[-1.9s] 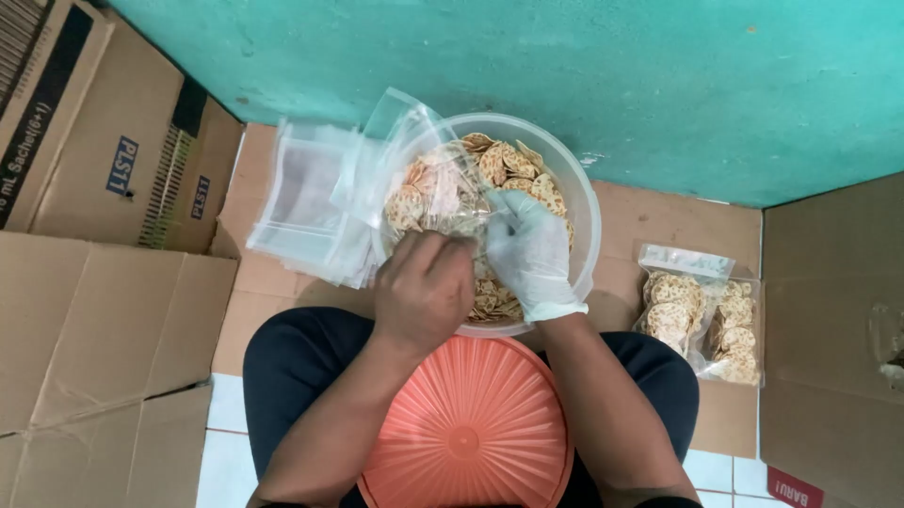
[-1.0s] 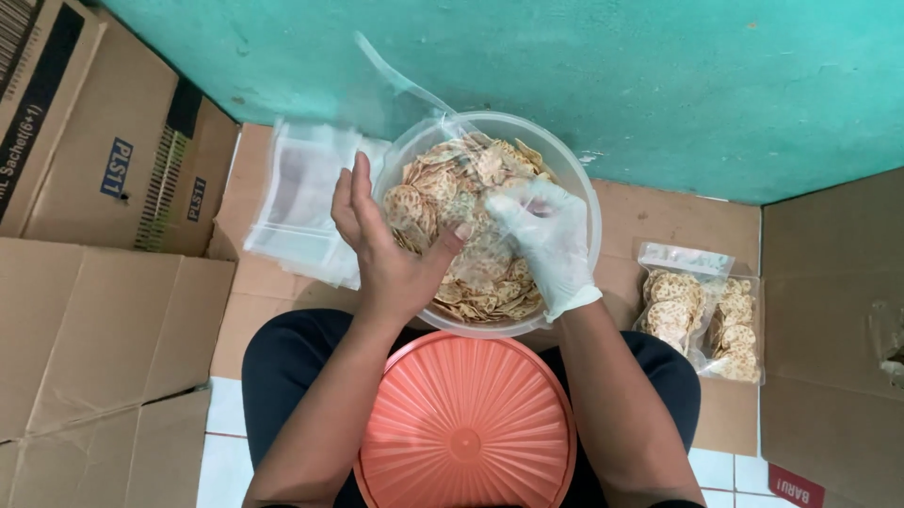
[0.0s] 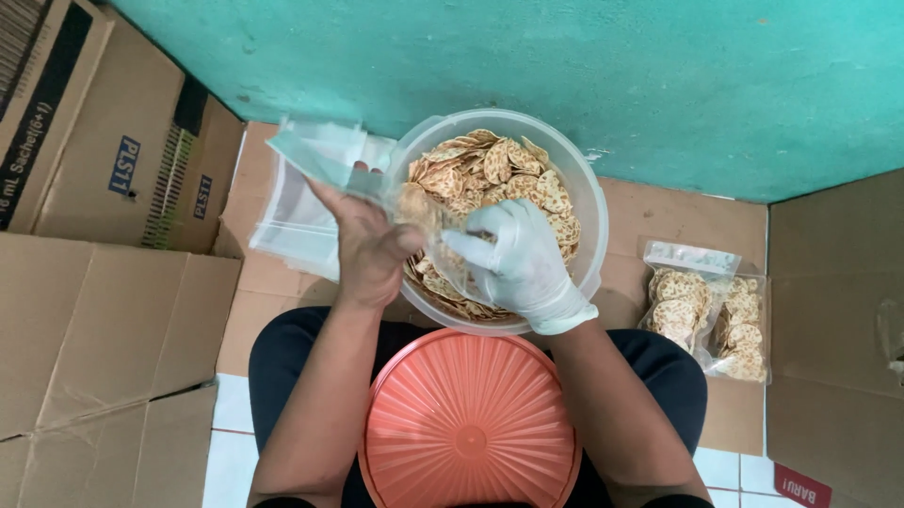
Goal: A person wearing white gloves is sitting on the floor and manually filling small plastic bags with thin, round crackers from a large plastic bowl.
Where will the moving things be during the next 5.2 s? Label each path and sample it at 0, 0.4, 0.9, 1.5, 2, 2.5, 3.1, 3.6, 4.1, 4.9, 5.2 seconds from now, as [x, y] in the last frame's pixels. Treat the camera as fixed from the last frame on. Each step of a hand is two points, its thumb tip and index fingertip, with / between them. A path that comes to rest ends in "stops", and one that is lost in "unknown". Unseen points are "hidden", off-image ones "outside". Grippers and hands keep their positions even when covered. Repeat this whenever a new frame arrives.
clear plastic zip bag: [395, 214] [416, 226] [413, 229] [418, 227] [415, 239] [418, 240] [398, 192] [426, 212] [433, 226] [449, 207] [446, 201]
left hand: [455, 230]/[291, 135] [373, 198]/[414, 142] [340, 202]/[351, 142] [408, 227]/[365, 145] [334, 199]/[356, 147] [378, 205]/[367, 140] [405, 235]/[434, 168] [436, 222]/[378, 150] [383, 180]/[389, 156] [408, 178]/[363, 142] [407, 173]/[362, 146]
right hand: [471, 236]/[435, 232] [487, 253]/[467, 260] [483, 236]/[452, 231] [471, 236]/[449, 220] [474, 248]/[459, 252] [472, 258]/[466, 267] [448, 247]/[422, 225] [480, 234]/[455, 214] [504, 245]/[487, 246] [535, 211]/[520, 208] [506, 244]/[506, 217]

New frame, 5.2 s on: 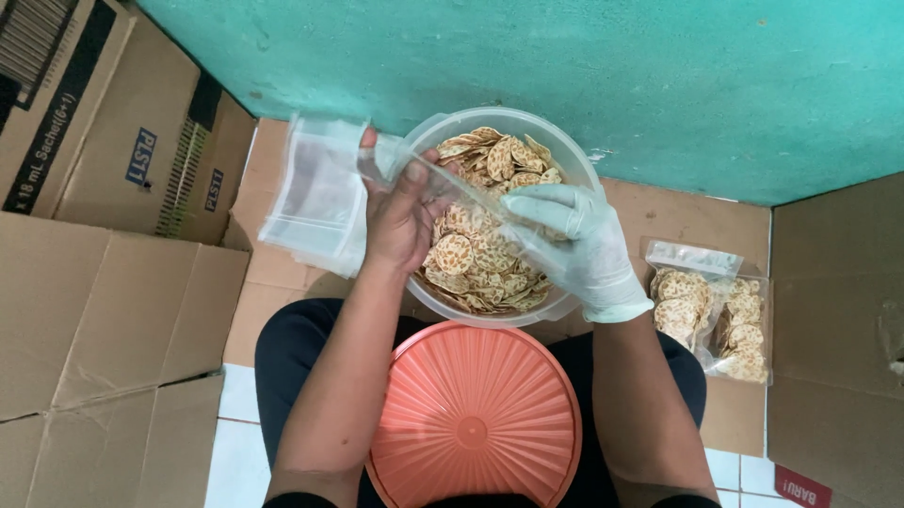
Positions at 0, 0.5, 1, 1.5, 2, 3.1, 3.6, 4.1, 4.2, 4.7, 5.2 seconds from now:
clear plastic zip bag: [452, 190] [446, 150] [433, 195] [424, 189] [428, 183] [469, 153] [426, 182] [432, 173] [427, 168] [479, 183] [464, 160]
left hand: [414, 162]/[369, 135] [431, 201]/[377, 140] [428, 189]/[386, 139] [441, 228]/[402, 136] [456, 216]/[403, 139] [452, 220]/[433, 125] [425, 170]/[426, 136] [425, 162]/[423, 133] [423, 159]/[420, 127] [436, 161]/[431, 135] [420, 157]/[413, 139]
right hand: [511, 233]/[512, 206] [496, 215]/[493, 188] [496, 216]/[466, 198] [477, 225]/[461, 207] [454, 216]/[480, 188] [509, 198]/[510, 186] [480, 214]/[470, 206] [496, 209]/[492, 187] [496, 204]/[489, 186] [506, 201]/[517, 192] [523, 165]/[586, 135]

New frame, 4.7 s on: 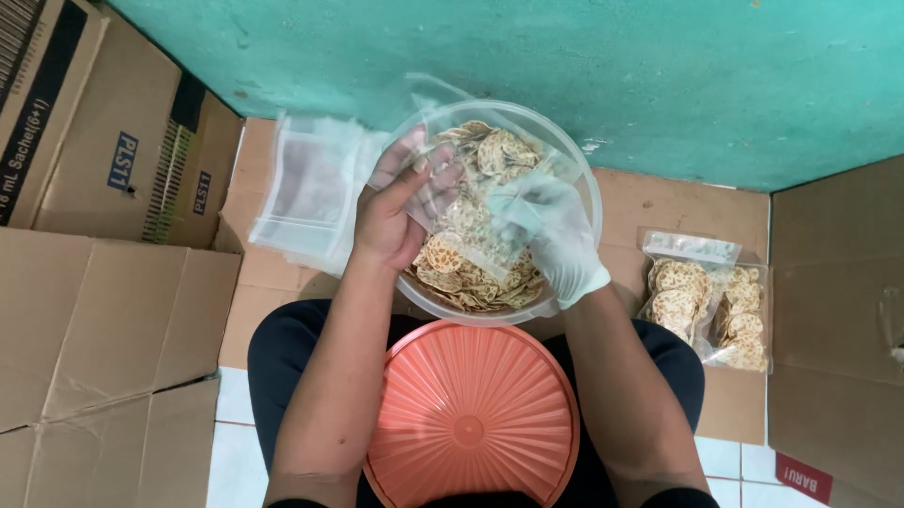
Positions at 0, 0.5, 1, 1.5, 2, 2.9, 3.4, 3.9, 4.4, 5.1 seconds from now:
clear plastic zip bag: [466, 183] [451, 160] [445, 177] [457, 185] [452, 181] [475, 202] [461, 222] [451, 213] [453, 217] [463, 221]
left hand: [421, 162]/[417, 135] [406, 158]/[399, 140] [423, 156]/[409, 178] [430, 161]/[415, 176] [426, 162]/[392, 162] [424, 152]/[411, 181] [451, 245]/[428, 155] [497, 230]/[436, 182] [434, 157]/[450, 151] [435, 150]/[409, 125]
right hand: [495, 201]/[506, 192] [509, 164]/[574, 133] [473, 200]/[512, 158] [493, 191]/[546, 134] [489, 209]/[529, 148] [525, 236]/[556, 166] [470, 261]/[483, 217] [491, 238]/[489, 221] [505, 255]/[479, 250] [517, 283]/[508, 270]

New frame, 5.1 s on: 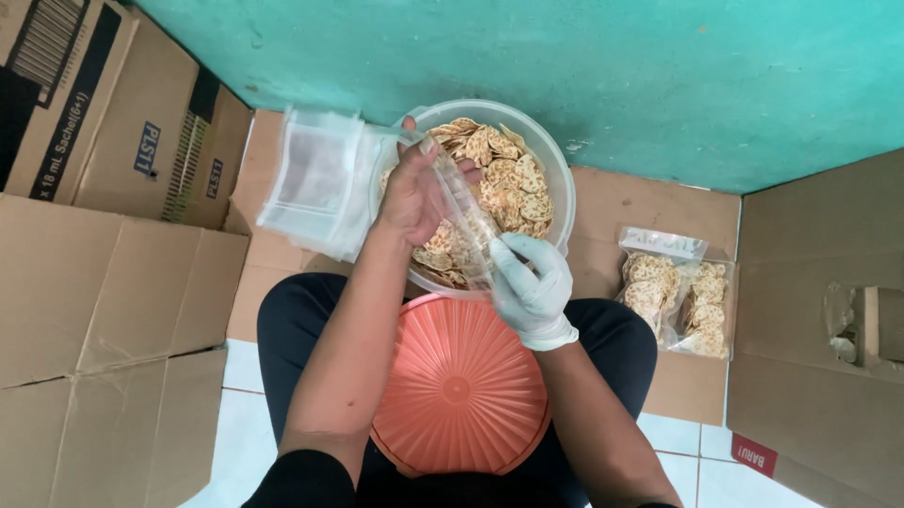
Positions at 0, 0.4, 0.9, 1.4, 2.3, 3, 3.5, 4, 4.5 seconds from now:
clear plastic zip bag: [455, 205] [454, 208] [454, 205] [456, 204] [458, 197] [477, 185] [485, 184] [491, 179] [467, 195]
left hand: [432, 141]/[410, 120] [424, 136]/[416, 125] [431, 134]/[412, 118] [435, 128]/[417, 117] [412, 110]/[414, 122] [414, 116]/[411, 136] [431, 130]/[440, 137] [439, 145]/[438, 133] [501, 270]/[520, 139]
right hand: [500, 258]/[492, 246] [488, 262]/[478, 250] [486, 258]/[479, 250] [483, 250]/[477, 247] [498, 243]/[492, 245] [526, 227]/[532, 222] [524, 218]/[542, 206] [549, 204]/[560, 191] [502, 194]/[490, 179]

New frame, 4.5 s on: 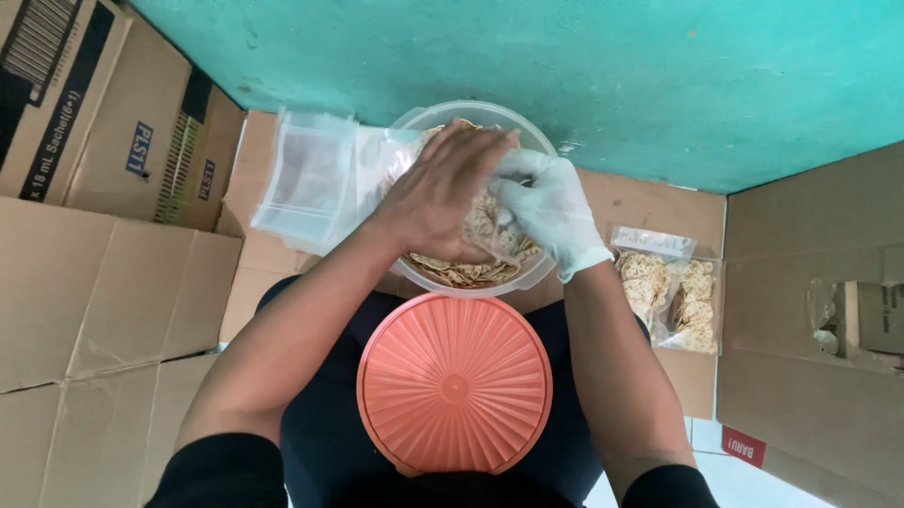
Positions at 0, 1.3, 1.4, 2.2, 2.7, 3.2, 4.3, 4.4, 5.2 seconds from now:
clear plastic zip bag: [466, 190] [449, 194] [450, 193] [449, 192] [436, 183] [428, 189] [334, 235] [333, 240] [336, 252]
left hand: [499, 265]/[519, 135] [456, 255]/[459, 132] [455, 253]/[459, 137] [444, 262]/[435, 137] [425, 228]/[418, 147] [451, 255]/[439, 130] [373, 254]/[317, 200] [384, 260]/[319, 204] [386, 288]/[321, 216]
right hand: [500, 190]/[488, 174] [509, 174]/[500, 184] [508, 174]/[499, 184] [509, 155]/[500, 178] [474, 170]/[477, 198] [446, 173]/[449, 198] [370, 212]/[363, 194] [397, 193]/[396, 166] [428, 227]/[416, 210]

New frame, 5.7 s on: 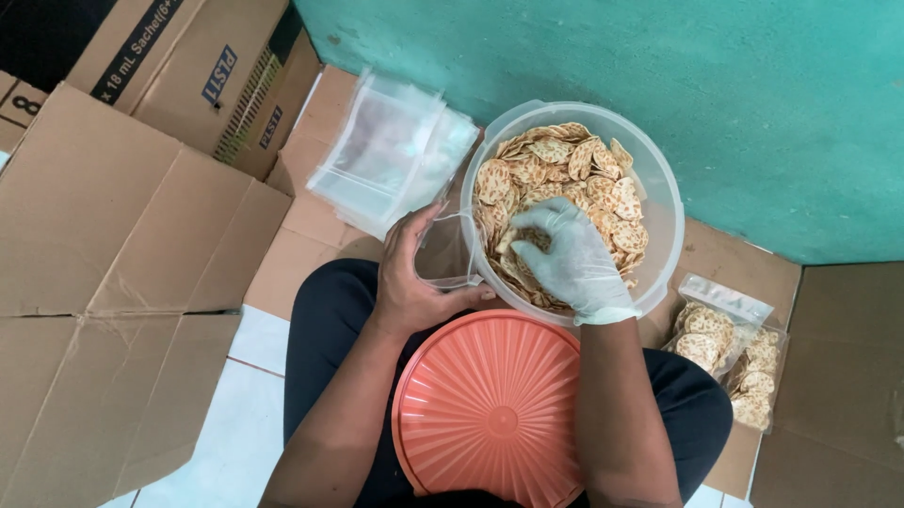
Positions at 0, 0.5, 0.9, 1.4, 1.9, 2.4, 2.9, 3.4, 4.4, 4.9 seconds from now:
small bunch of round crackers: [510, 243] [506, 253] [500, 242] [533, 186] [475, 236] [462, 248] [443, 256] [427, 262] [433, 267] hidden
thin round cracker: hidden hidden hidden hidden hidden hidden hidden hidden [537, 210] [519, 226]
right hand: [517, 251]/[511, 227] [512, 262]/[509, 243] [515, 252]/[510, 243] [538, 203]/[547, 178] [482, 252]/[503, 225] [470, 263]/[488, 236] [519, 244]/[538, 206] [538, 232]/[530, 212] [544, 217]/[545, 196] [542, 220]/[574, 199]

